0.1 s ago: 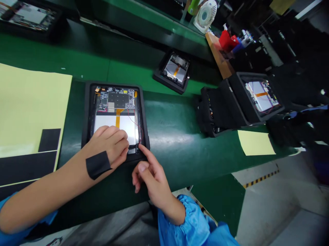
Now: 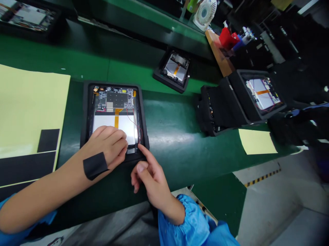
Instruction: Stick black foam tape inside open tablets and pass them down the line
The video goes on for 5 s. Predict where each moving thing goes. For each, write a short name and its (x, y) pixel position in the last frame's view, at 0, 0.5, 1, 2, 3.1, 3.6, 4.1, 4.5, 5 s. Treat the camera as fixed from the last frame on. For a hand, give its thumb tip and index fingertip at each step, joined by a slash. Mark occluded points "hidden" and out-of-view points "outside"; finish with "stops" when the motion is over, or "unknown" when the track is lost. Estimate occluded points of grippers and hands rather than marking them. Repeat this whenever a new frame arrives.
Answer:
patch of black foam tape strips: (95, 166) (78, 163) (92, 148) (90, 154) hidden hidden hidden (116, 113) (118, 112)
black foam tape strip: hidden hidden hidden hidden hidden (97, 164) (147, 119) (138, 119) hidden
left hand: (125, 144)/(123, 149) (115, 148)/(129, 150) (120, 145)/(136, 149) (118, 147)/(136, 149) unknown
right hand: (136, 164)/(135, 144) (139, 162)/(136, 144) (139, 163)/(137, 145) (133, 126)/(131, 129) (86, 185)/(80, 175) (93, 184)/(108, 184) (149, 130)/(152, 134) (142, 133)/(146, 136) (145, 149)/(139, 148)

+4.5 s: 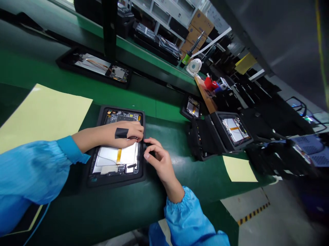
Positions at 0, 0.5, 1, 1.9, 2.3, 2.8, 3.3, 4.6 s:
patch of black foam tape strips: (121, 133) (123, 132) (127, 144) (122, 137) (125, 141) (125, 140) (124, 133) (124, 132)
left hand: (137, 139)/(135, 144) (135, 134)/(138, 141) (136, 145)/(139, 153) (134, 140)/(133, 145) (136, 142)/(137, 149) (131, 140)/(132, 148) (134, 135)/(136, 143) (132, 133)/(138, 136)
right hand: (143, 153)/(145, 156) (143, 168)/(138, 167) (139, 172)/(137, 174) (143, 150)/(144, 154) (140, 160)/(141, 162) (146, 155)/(147, 159) (138, 143)/(138, 145) (130, 158)/(134, 141)

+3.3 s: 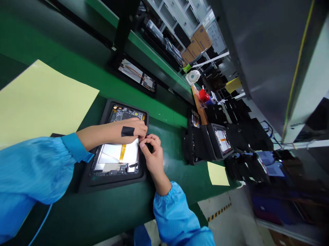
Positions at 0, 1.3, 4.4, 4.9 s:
open tablet in black foam tray: (120, 143) (119, 145) (162, 56) (162, 56)
open tablet in black foam tray: (135, 75) (135, 75) hidden (197, 101)
patch of black foam tape strips: (127, 131) (127, 130) (95, 105) (93, 104)
left hand: (138, 135)/(139, 143) (136, 132)/(141, 136) (124, 95)/(124, 100) (122, 95)/(121, 101)
right hand: (141, 143)/(140, 145) (132, 158)/(137, 140) unknown

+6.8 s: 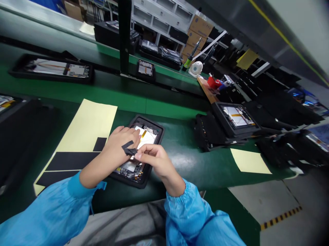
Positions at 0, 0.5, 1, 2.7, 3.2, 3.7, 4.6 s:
open tablet in black foam tray: (137, 152) (133, 151) (136, 151) (138, 149) (131, 147) stops
patch of black foam tape strips: (127, 147) (88, 144) (85, 193) (120, 225) (137, 195) (118, 190) (117, 192)
black foam tape strip: (132, 152) (131, 162) (171, 143) (173, 143) (163, 145) (161, 145) (153, 153)
left hand: (138, 137)/(138, 136) (124, 131)/(126, 137) (113, 166)/(116, 149) (137, 199)/(152, 188) (150, 172)/(154, 164) (139, 169)/(146, 162) (139, 169)/(145, 161)
right hand: (132, 156)/(138, 158) (131, 165)/(140, 164) (157, 159)/(169, 145) (167, 160)/(170, 146) (163, 164)/(161, 149) (151, 161)/(160, 148) (154, 165)/(147, 160)

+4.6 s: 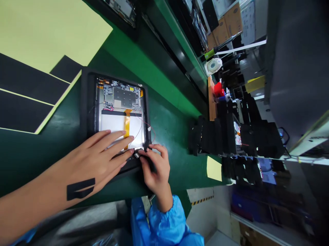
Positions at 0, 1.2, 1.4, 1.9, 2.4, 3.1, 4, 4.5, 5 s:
patch of black foam tape strips: (81, 189) (102, 210) (103, 209) (96, 210) (94, 204) (85, 192) (89, 182) (90, 176) (135, 139)
black foam tape strip: (150, 146) (154, 147) (156, 148) (149, 146) (141, 149) (139, 151) stops
left hand: (125, 162)/(135, 152) (125, 170)/(137, 157) (125, 169)/(139, 156) (123, 171)/(141, 158) (123, 163)/(135, 154) (125, 158)/(134, 153) (130, 155)/(136, 153) (130, 153)/(137, 153) (150, 136)/(143, 148)
right hand: (145, 159)/(141, 154) (145, 166)/(156, 150) (147, 165)/(158, 149) (156, 152)/(150, 151) (146, 147)/(145, 154) (142, 148)/(144, 154) (142, 150)/(144, 156) (144, 151)/(144, 157) (145, 153)/(142, 160)

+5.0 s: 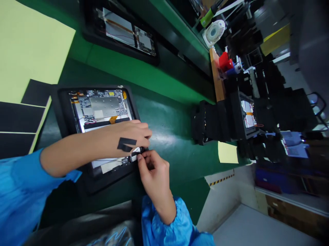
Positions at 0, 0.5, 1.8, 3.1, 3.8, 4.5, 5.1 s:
patch of black foam tape strips: (126, 144) (121, 145) (123, 140) (120, 139) (122, 142) (123, 147) (113, 133)
black foam tape strip: hidden hidden hidden hidden hidden (132, 154) (163, 145)
left hand: (141, 138)/(138, 150) (138, 142)/(138, 154) (143, 145)/(133, 148) (142, 141)/(134, 146) (142, 144)/(137, 146) (133, 143)/(133, 147) (142, 138)/(134, 138)
right hand: (140, 155)/(139, 162) (140, 155)/(139, 162) (141, 154)/(141, 159) (135, 163)/(136, 153) (145, 155)/(137, 151) (128, 153)/(125, 161) (166, 143)/(165, 146)

